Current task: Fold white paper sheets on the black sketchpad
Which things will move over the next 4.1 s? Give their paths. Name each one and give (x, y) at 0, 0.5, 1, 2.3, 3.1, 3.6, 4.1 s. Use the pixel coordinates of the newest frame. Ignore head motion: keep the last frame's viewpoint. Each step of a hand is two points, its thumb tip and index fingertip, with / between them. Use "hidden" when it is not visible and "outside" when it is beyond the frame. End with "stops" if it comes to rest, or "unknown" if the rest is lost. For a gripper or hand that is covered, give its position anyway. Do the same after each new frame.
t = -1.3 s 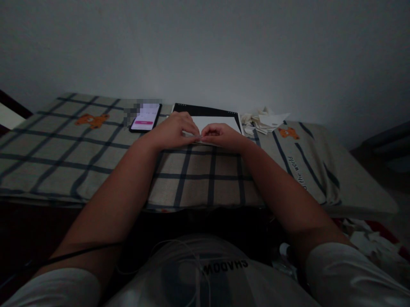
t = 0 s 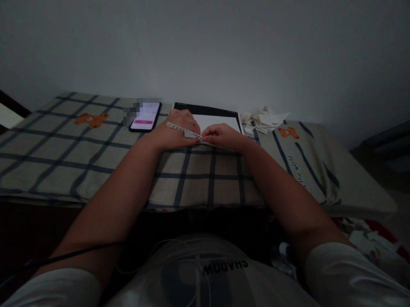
perforated paper strip: (184, 130) (185, 128) (182, 132) (187, 137) (190, 154) (191, 145) (182, 140)

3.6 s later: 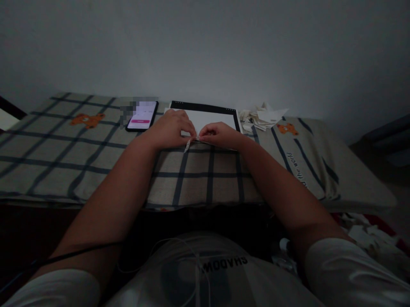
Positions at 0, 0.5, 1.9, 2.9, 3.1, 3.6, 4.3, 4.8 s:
perforated paper strip: (189, 143) (179, 138) (203, 148) (204, 159) (198, 157) (206, 159) (209, 159) (204, 159)

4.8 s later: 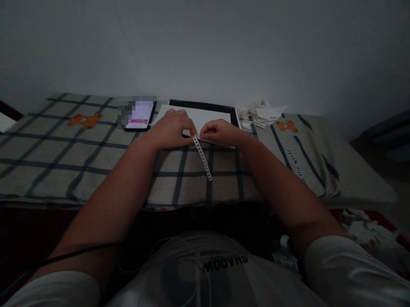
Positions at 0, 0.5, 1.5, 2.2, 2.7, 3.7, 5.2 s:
perforated paper strip: (203, 158) (206, 157) (199, 157) (198, 158) (191, 158) (192, 157) (209, 150)

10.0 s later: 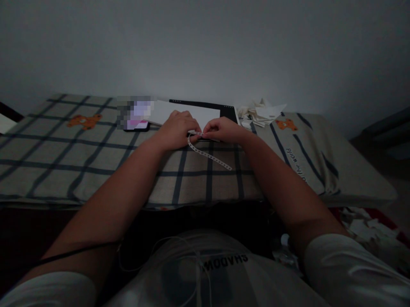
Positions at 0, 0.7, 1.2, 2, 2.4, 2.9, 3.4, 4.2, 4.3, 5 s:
perforated paper strip: (203, 153) (207, 153) (204, 153) (198, 157) (200, 158) (196, 160) (200, 157) (200, 160) (200, 160) (201, 156)

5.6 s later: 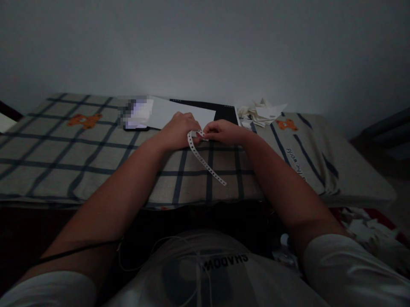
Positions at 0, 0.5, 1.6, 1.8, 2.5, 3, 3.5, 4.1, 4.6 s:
white paper sheet: (177, 113) (177, 112) (176, 113) (172, 114) (173, 116) (186, 117) (195, 120) (195, 116) (204, 120)
perforated paper strip: (200, 159) (199, 164) (201, 160) (199, 161) (210, 156) (221, 134) (225, 127) (218, 129) (197, 113)
left hand: (200, 138)/(200, 137) (201, 139)/(201, 137) (200, 139)/(200, 137) (201, 138)/(200, 137) (206, 136)/(204, 136) (225, 134)/(222, 135) (230, 137)/(226, 138) (223, 128)/(221, 130) (195, 93)/(187, 99)
right hand: (202, 138)/(204, 141) (204, 139)/(206, 141) (204, 139)/(205, 140) (204, 138)/(205, 140) (207, 117)/(207, 119) (222, 104)/(222, 105) (228, 100)/(227, 101) (221, 105)/(222, 108) (209, 124)/(209, 129)

